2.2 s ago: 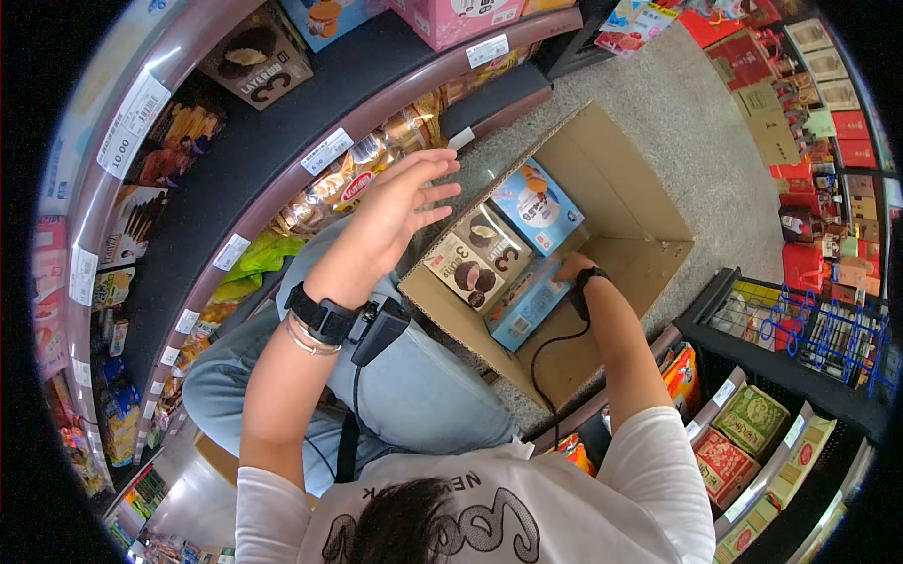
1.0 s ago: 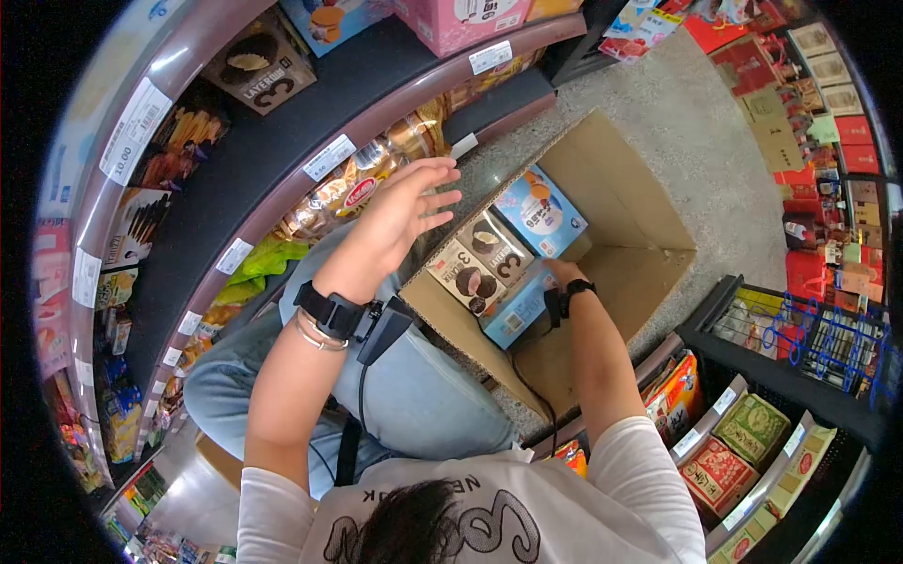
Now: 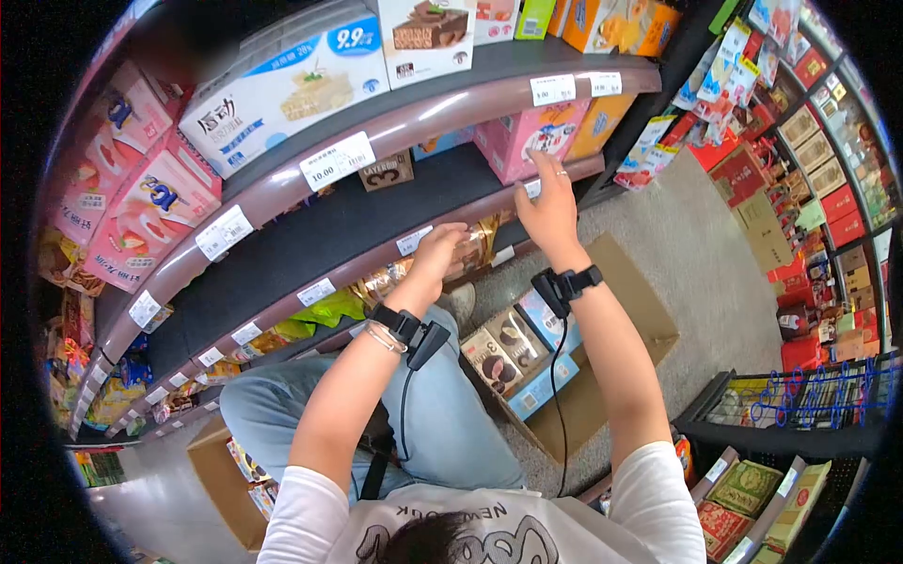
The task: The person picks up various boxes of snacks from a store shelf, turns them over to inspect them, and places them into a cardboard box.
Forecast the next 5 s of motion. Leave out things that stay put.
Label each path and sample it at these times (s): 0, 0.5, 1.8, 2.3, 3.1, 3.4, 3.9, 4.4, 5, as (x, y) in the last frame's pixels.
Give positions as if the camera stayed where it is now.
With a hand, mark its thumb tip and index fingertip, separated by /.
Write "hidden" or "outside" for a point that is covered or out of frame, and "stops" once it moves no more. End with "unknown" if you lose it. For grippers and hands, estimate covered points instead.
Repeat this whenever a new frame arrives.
white chocolate cake box: (427, 35) (427, 35) outside outside (386, 289) (384, 317) (375, 303) (377, 316) (369, 321)
left hand: (459, 233)/(466, 227) (439, 221)/(447, 215) (355, 86)/(371, 72) (404, 101)/(373, 61) (310, 309)/(309, 282) (300, 318)/(317, 299) (297, 291)/(316, 276) (281, 293)/(314, 279) (288, 301)/(304, 293)
right hand: (524, 186)/(536, 151) (519, 144)/(533, 109) outside (419, 25)/outside (505, 269)/(498, 253) (480, 315)/(476, 293) (432, 350)/(461, 287) (454, 343)/(456, 277) (435, 369)/(447, 269)

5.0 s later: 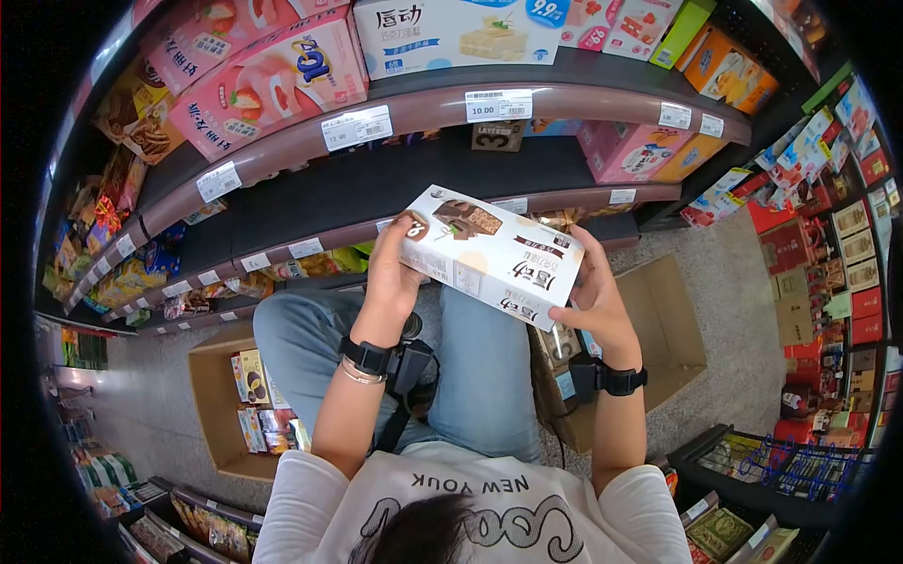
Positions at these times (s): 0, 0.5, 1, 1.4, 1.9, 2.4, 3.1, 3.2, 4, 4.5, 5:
white chocolate cake box: (491, 255) (475, 258) (472, 240) (468, 243) (611, 265) (658, 350) (645, 354) (645, 355) (624, 360) stops
left hand: (400, 216)/(414, 215) (375, 208)/(412, 218) (372, 227)/(390, 215) (370, 231)/(383, 216) (550, 223)/(560, 232) (639, 304)/(635, 304) (623, 297)/(623, 301) (625, 297)/(624, 300) (626, 296)/(626, 297) (607, 280)/(609, 279) (522, 176)/(527, 166)
right hand: (549, 313)/(572, 231) (550, 322)/(544, 249) (541, 266)/(562, 212) (543, 256)/(545, 229) (685, 290)/(700, 257) (683, 346)/(707, 340) (665, 340)/(679, 340) (665, 341)/(678, 343) (639, 349)/(655, 360) (686, 312)/(683, 316) (582, 182)/(588, 161)

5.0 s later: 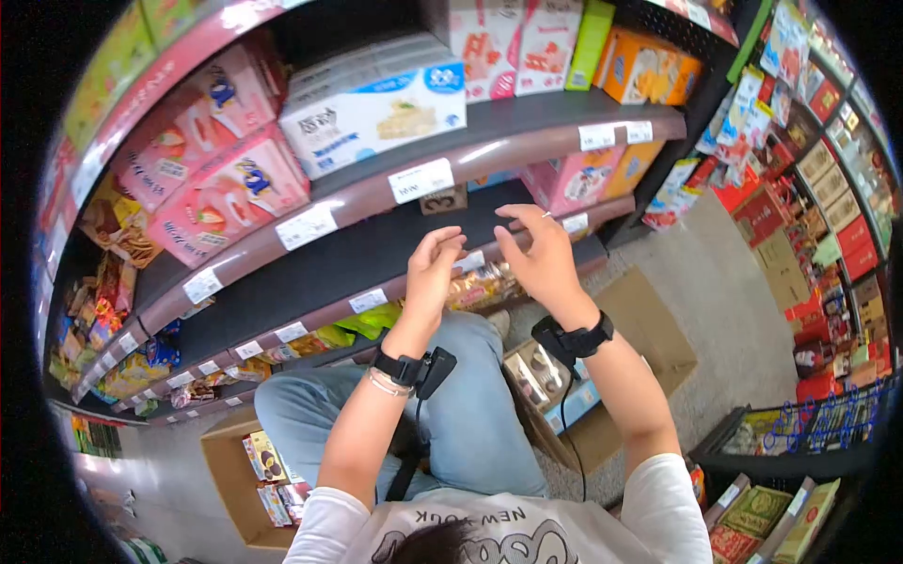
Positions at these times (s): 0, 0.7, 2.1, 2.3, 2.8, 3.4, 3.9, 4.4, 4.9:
white and blue cake box: (375, 120) (381, 118) (382, 118) (384, 116) (407, 111) (430, 257) (424, 312) (419, 334) (445, 304)
left hand: (453, 240)/(458, 228) (352, 156)/(313, 131) (340, 162)/(312, 138) (345, 152)/(305, 131) (341, 148)/(313, 127) (327, 267)/(309, 238) (342, 298)/(345, 287) (360, 284)/(379, 282) (371, 309)/(346, 282)
right hand: (504, 233)/(505, 213) (447, 103)/(451, 58) (426, 91)/(445, 59) (436, 90)/(451, 59) (462, 87)/(484, 55) (522, 234)/(518, 201) (499, 309)/(494, 261) (437, 339)/(432, 280) (526, 254)/(510, 247)

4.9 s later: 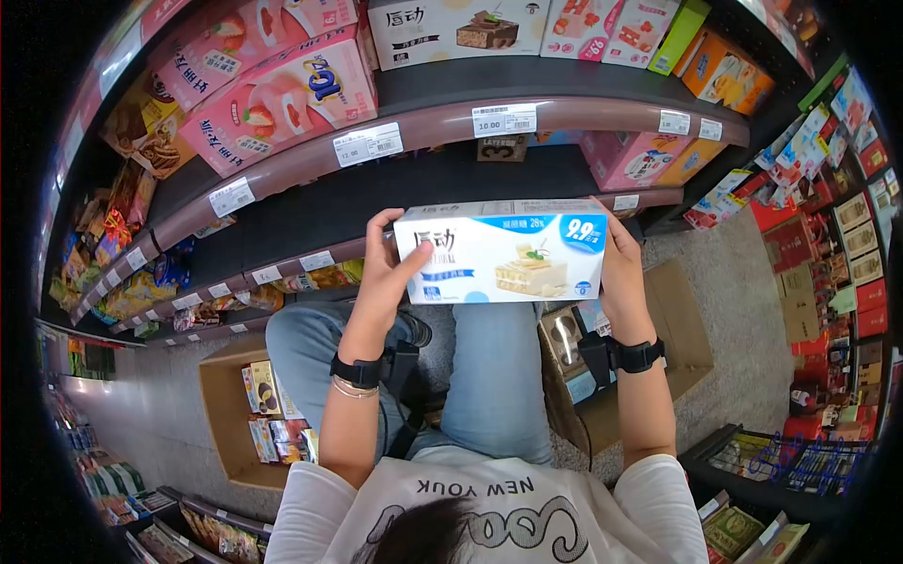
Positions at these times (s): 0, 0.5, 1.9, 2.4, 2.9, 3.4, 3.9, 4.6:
white and blue cake box: (501, 254) (483, 252) (663, 333) (654, 350) (639, 364) (615, 366) (611, 332) (564, 341)
left hand: (430, 245)/(404, 211) (405, 229)/(408, 209) (646, 342)/(651, 287) (640, 354)/(655, 314) (623, 379)/(627, 348) (613, 351)/(611, 339) (617, 312)/(615, 304) (619, 295)/(618, 295)
right hand: (601, 219)/(584, 209) (563, 230)/(566, 204) (655, 366)/(665, 325) (638, 361)/(650, 331) (640, 380)/(640, 348) (629, 375)/(620, 350) (614, 328)/(620, 321) (582, 332)/(580, 338)

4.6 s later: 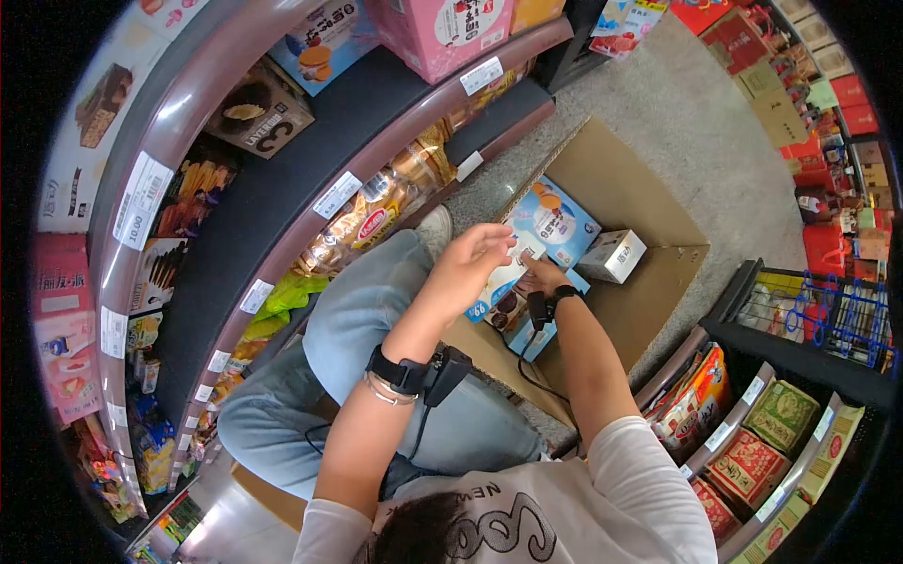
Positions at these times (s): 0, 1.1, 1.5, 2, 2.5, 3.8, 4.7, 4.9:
white and blue cake box: (501, 278) (490, 273) (480, 290) stops
pink strawberry pie box: (66, 360) (66, 360) (66, 360) (66, 360) (66, 360) (78, 334) (72, 350) (76, 333)
left hand: (506, 244)/(512, 234) (503, 233)/(509, 224) (472, 238)/(480, 224) (172, 299)/(164, 264) unknown
right hand: (520, 253)/(525, 255) (526, 250)/(521, 252) (573, 206)/(568, 206) (148, 296)/(128, 255) unknown

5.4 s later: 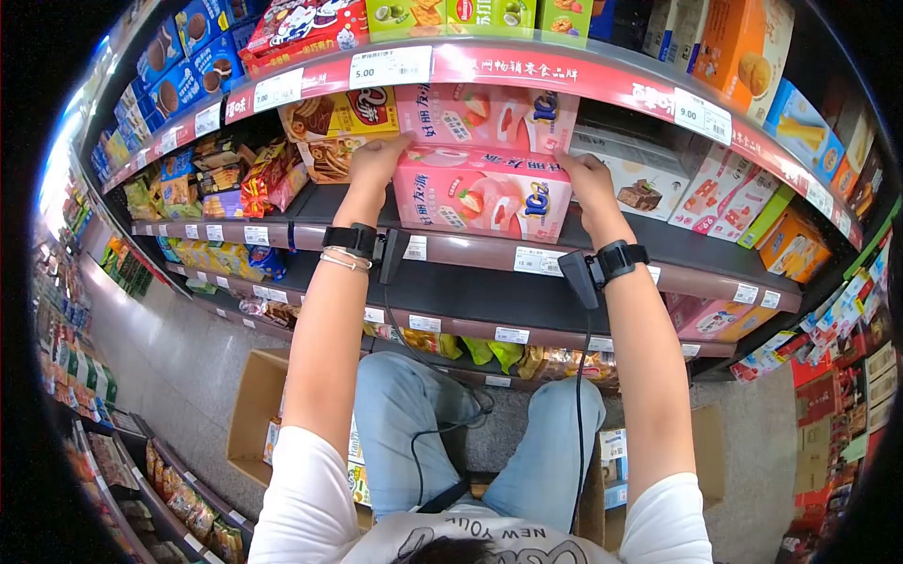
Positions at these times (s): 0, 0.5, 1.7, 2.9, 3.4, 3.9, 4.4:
pink strawberry pie box: (481, 195) (483, 192) (557, 382) (570, 374) (564, 376) (548, 396) (571, 368)
left hand: (409, 134)/(404, 151) (408, 168)/(397, 167) (507, 362)/(498, 329) (507, 352)/(512, 336) (512, 350)/(513, 332) (510, 348)/(531, 354) (499, 344)/(509, 334)
right hand: (557, 153)/(560, 169) (547, 178)/(568, 168) (631, 394)/(630, 374) (615, 430)/(644, 383) (613, 426)/(636, 387) (574, 427)/(592, 383) (639, 382)/(659, 353)

